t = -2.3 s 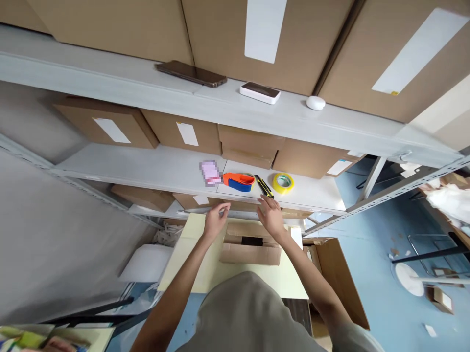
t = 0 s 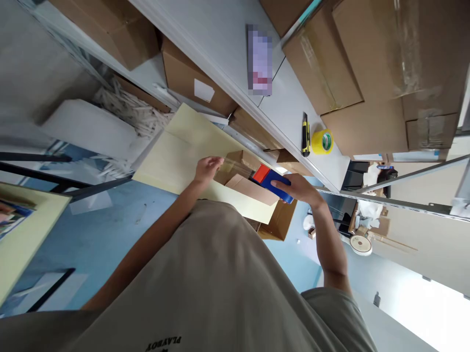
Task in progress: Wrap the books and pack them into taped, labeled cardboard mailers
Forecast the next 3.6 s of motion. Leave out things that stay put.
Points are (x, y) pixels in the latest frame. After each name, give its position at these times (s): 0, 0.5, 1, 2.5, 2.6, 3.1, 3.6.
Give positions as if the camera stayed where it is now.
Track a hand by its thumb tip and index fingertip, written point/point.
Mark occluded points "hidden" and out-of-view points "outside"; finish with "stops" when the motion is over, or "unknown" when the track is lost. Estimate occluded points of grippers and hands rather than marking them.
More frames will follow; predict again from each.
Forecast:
orange and blue tape dispenser: (272, 183) (258, 175) (256, 178) (270, 187) (282, 192) (300, 201) (298, 201)
left hand: (224, 158)/(220, 163) (228, 162)/(225, 166) (233, 177)/(235, 169) (239, 183)/(240, 172) (239, 183)/(239, 171) (242, 184)/(236, 170) (244, 183)/(234, 170)
right hand: (267, 182)/(280, 192) (250, 171)/(267, 184) (248, 173)/(264, 185) (263, 191)/(276, 194) (274, 197)/(285, 200) (299, 203)/(304, 205) (302, 202)/(302, 205)

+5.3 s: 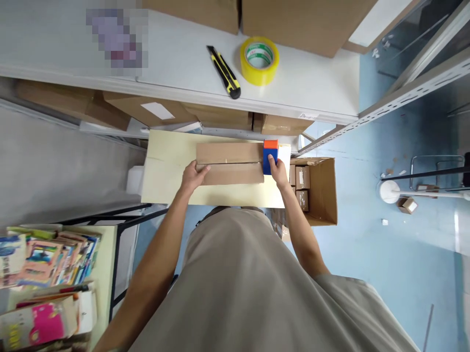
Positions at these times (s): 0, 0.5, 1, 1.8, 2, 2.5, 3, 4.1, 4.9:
small brown cardboard mailer box: (230, 163) (222, 166) (216, 166) (216, 166) (216, 166) (216, 166) (216, 166) (211, 161) (202, 165)
orange and blue tape dispenser: (270, 156) (264, 186) (257, 188) (277, 208) (277, 209) (264, 210) (273, 200) (267, 203) (259, 204)
right hand: (269, 151)/(268, 164) (263, 183)/(261, 190) (254, 192)/(257, 192) (274, 220)/(274, 208) (276, 223)/(275, 211) (264, 222)/(264, 207) (271, 208)/(278, 195) (264, 210)/(270, 207) (257, 212)/(262, 206)

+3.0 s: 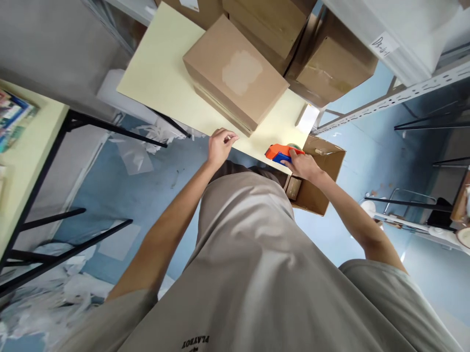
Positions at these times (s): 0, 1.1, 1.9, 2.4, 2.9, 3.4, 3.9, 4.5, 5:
small brown cardboard mailer box: (236, 75) (235, 65) (222, 63) (220, 67) (208, 87) (200, 72) (200, 75) (201, 74) (197, 74)
orange and blue tape dispenser: (283, 154) (273, 160) (263, 157) (276, 110) (236, 129) (221, 130) (269, 120) (239, 137) (265, 112)
left hand: (237, 134)/(236, 137) (251, 107)/(243, 110) (221, 98)/(213, 103) (222, 99)/(209, 92) (195, 80)/(180, 56) (239, 72)/(219, 43) (236, 81)/(222, 47) (244, 117)/(244, 105) (243, 117)/(243, 106)
right hand: (279, 160)/(289, 153) (267, 164)/(275, 165) (259, 163)/(265, 161) (277, 112)/(279, 107) (244, 132)/(240, 131) (226, 134)/(221, 137) (269, 124)/(272, 120) (243, 141)/(237, 140) (267, 114)/(270, 110)

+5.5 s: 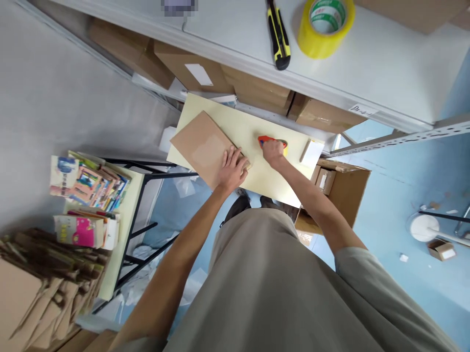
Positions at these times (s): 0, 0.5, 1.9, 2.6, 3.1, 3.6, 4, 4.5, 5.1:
small brown cardboard mailer box: (208, 150) (195, 149) (216, 149) (219, 153) (247, 155) (258, 169) (258, 167) (259, 153) (261, 152)
orange and blue tape dispenser: (272, 145) (262, 121) hidden (246, 21) stops
left hand: (245, 169)/(248, 159) (258, 146)/(258, 126) (229, 167)/(217, 153) (213, 112)/(205, 116) (216, 149)/(217, 149) (236, 164)/(238, 168) (234, 167)/(235, 163) (231, 171)/(231, 159) (262, 150)/(264, 134)
right hand: (264, 149)/(266, 147) (264, 138)/(269, 129) (252, 177)/(248, 163) (255, 165)/(247, 170) (287, 160)/(284, 158) (285, 166)/(284, 170) (285, 168)/(283, 168) (280, 179)/(285, 164) (300, 158)/(311, 138)

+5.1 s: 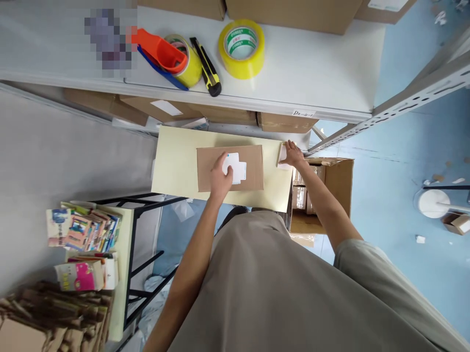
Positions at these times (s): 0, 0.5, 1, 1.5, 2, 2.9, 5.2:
white shipping label with yellow corner: (285, 155) (285, 155) (286, 160) (279, 185) (260, 170) (209, 180) (210, 181)
left hand: (229, 167)/(228, 151) (269, 179)/(274, 163) (279, 180)/(281, 167) (278, 166)/(284, 175) (238, 181)/(237, 178) (170, 198)/(178, 199) (130, 146)/(128, 149)
right hand: (277, 163)/(283, 142) (285, 164)/(280, 164) (284, 186)/(278, 188) (286, 173)/(286, 175) (262, 157)/(265, 157) (193, 165)/(204, 163) (190, 192)/(198, 194)

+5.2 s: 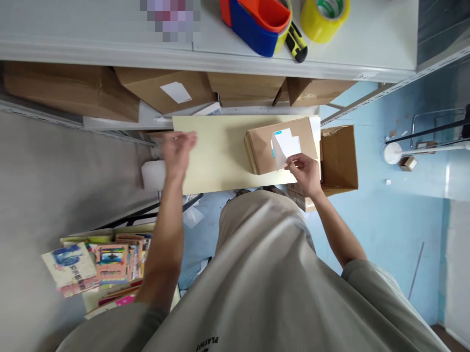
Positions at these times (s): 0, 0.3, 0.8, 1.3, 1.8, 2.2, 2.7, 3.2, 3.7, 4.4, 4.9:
white shipping label with yellow corner: (281, 154) (283, 137) (294, 141) (293, 145) (287, 148) (285, 141) stops
left hand: (195, 130)/(186, 135) (293, 149)/(281, 156) (290, 148)/(281, 156) (290, 153)/(280, 160) (279, 154)/(274, 159) (276, 150)/(278, 153) (275, 150)/(276, 153) (275, 150)/(276, 154) (276, 151)/(277, 154) (277, 161)/(276, 157) (278, 161)/(276, 157)
right hand: (286, 160)/(286, 164) (291, 162)/(286, 164) (304, 143)/(300, 147) (298, 149)/(297, 153) (292, 148)/(293, 153) (291, 140)/(291, 145) (291, 143)/(289, 146) (291, 140)/(288, 140) (279, 145)/(271, 130) (278, 153)/(271, 136) (280, 147)/(277, 132)

